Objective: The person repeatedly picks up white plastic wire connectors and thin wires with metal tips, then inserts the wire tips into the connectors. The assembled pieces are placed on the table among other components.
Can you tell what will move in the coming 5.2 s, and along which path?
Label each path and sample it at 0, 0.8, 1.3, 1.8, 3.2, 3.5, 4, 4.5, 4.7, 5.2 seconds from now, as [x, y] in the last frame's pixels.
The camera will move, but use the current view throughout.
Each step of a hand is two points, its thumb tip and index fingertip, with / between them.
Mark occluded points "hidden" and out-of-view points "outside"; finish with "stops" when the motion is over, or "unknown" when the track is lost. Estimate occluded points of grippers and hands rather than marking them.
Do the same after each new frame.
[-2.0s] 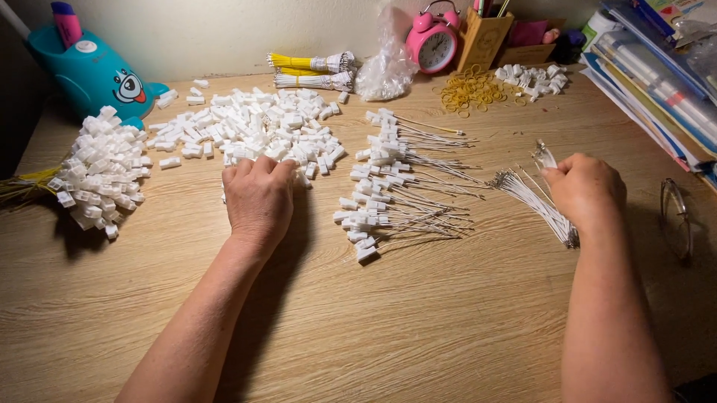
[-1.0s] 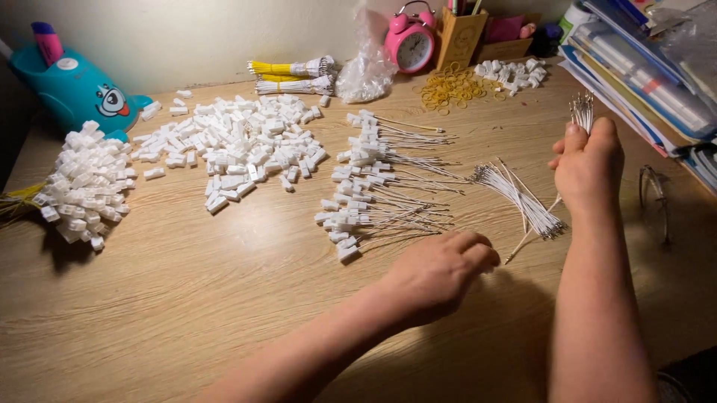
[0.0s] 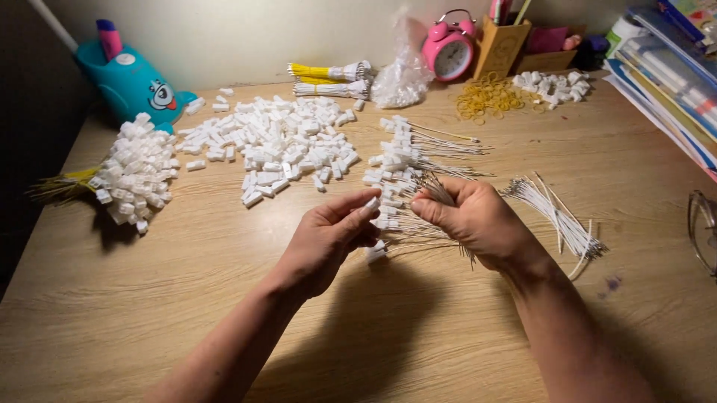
handful of thin white wires with metal tips: [445, 203] [405, 212] [394, 211] [395, 213] [395, 218] [393, 222] [388, 225] [400, 210] [410, 197] [391, 220]
white plastic connector: [372, 204] [355, 221] [361, 226] [344, 215] [360, 222] [360, 222] [361, 222] hidden hidden hidden
left hand: [371, 209]/[378, 192] [350, 220]/[361, 203] [363, 232]/[372, 213] [344, 217]/[341, 207] [353, 220]/[351, 220] [354, 224]/[352, 222] [358, 227]/[356, 224] [321, 190]/[304, 172] [316, 186]/[303, 181] [352, 227]/[358, 210]
right hand: [409, 201]/[413, 201] [383, 219]/[391, 232] [379, 222]/[385, 229] [377, 225]/[383, 232] [383, 230]/[385, 234] [381, 231]/[381, 233] [377, 234]/[373, 231] [396, 217]/[393, 223] [406, 203]/[400, 209] [375, 225]/[383, 247]

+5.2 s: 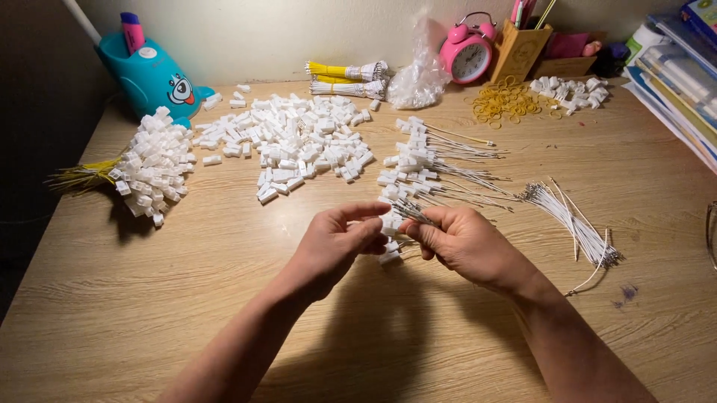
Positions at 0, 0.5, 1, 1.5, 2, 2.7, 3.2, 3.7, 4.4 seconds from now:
handful of thin white wires with metal tips: [421, 218] [423, 209] [438, 208] [435, 210] [436, 210] [433, 213] [434, 213] [427, 217] [415, 222]
right hand: [405, 223]/[412, 245] [409, 212]/[413, 234] [413, 212]/[413, 220] [414, 215]/[412, 223] [416, 217]/[415, 223] [411, 218]/[409, 227] [416, 219]/[414, 228] [417, 224]/[411, 229] [406, 228]/[408, 232]

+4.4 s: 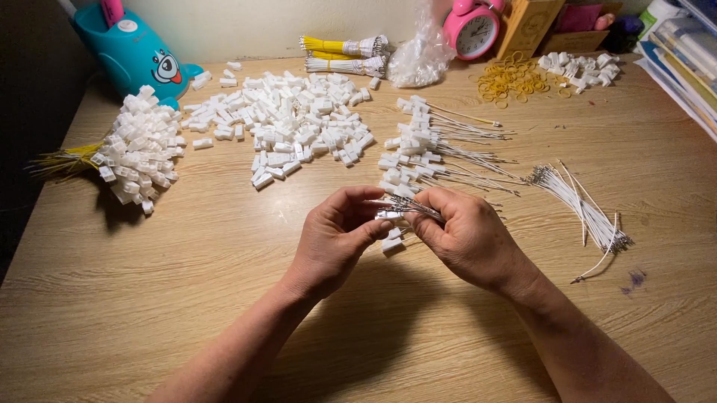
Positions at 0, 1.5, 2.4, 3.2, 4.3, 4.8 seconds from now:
handful of thin white wires with metal tips: [420, 209] [448, 188] [410, 196] [420, 201] [425, 200] [436, 191]
left hand: [394, 222]/[385, 191] [300, 182]/[297, 185] [358, 197]/[369, 181] [360, 194]/[368, 181] [371, 194]/[378, 201] [369, 209]/[375, 185]
right hand: [410, 216]/[412, 220] [438, 186]/[418, 194] [396, 204]/[392, 216] [408, 206]/[393, 213] [395, 205]/[401, 203] [416, 199]/[420, 207]

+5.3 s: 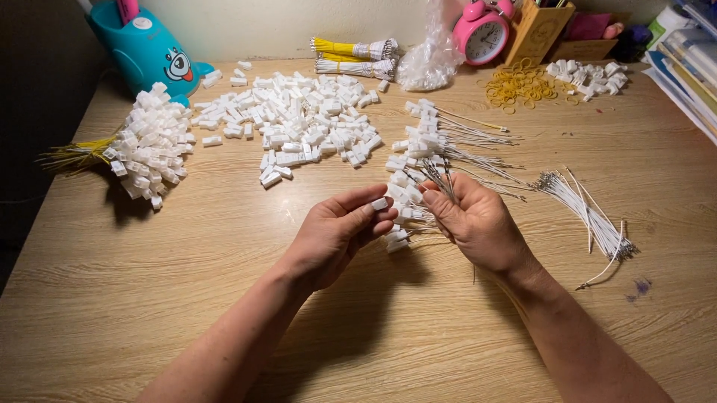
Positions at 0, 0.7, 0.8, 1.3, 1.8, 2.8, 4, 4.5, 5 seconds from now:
handful of thin white wires with metal tips: [446, 188] [441, 196] [442, 197] [442, 200] [437, 208] [434, 209] [431, 201] [468, 178] [435, 192]
white plastic connector: [379, 204] [384, 205] [383, 205] [387, 211] [392, 216] [394, 218] hidden hidden hidden
left hand: [376, 208]/[385, 189] [379, 203]/[379, 184] [381, 207]/[379, 183] [388, 215]/[383, 188] [389, 220]/[383, 190] [391, 222]/[385, 193] [305, 175]/[310, 162] [292, 177]/[287, 177] [317, 182]/[316, 172]
right hand: [423, 192]/[422, 198] [424, 205]/[425, 214] [425, 207]/[426, 212] [422, 212]/[425, 214] [420, 217]/[420, 223] [414, 223]/[414, 225] [425, 203]/[428, 229] [453, 177]/[439, 186] [426, 192]/[424, 207]

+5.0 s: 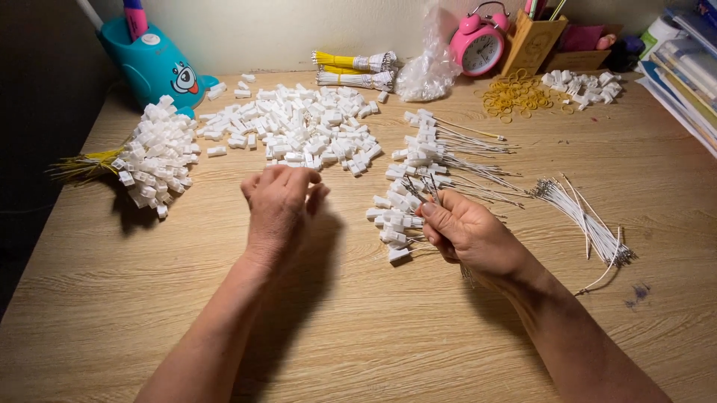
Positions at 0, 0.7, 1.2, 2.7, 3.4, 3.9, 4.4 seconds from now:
handful of thin white wires with metal tips: [432, 199] [415, 217] [419, 217] [444, 205] [435, 211] stops
left hand: [318, 191]/[317, 181] [384, 211]/[388, 210] [386, 213]/[390, 213] [381, 221]/[388, 198] [368, 206]/[377, 195] [374, 213]/[379, 198] [379, 218]/[383, 202]
right hand: [424, 199]/[422, 214] [407, 218]/[411, 236] [402, 221]/[407, 230] [425, 209]/[433, 227] [421, 217]/[425, 229] [424, 218]/[425, 225] [420, 213]/[452, 232]

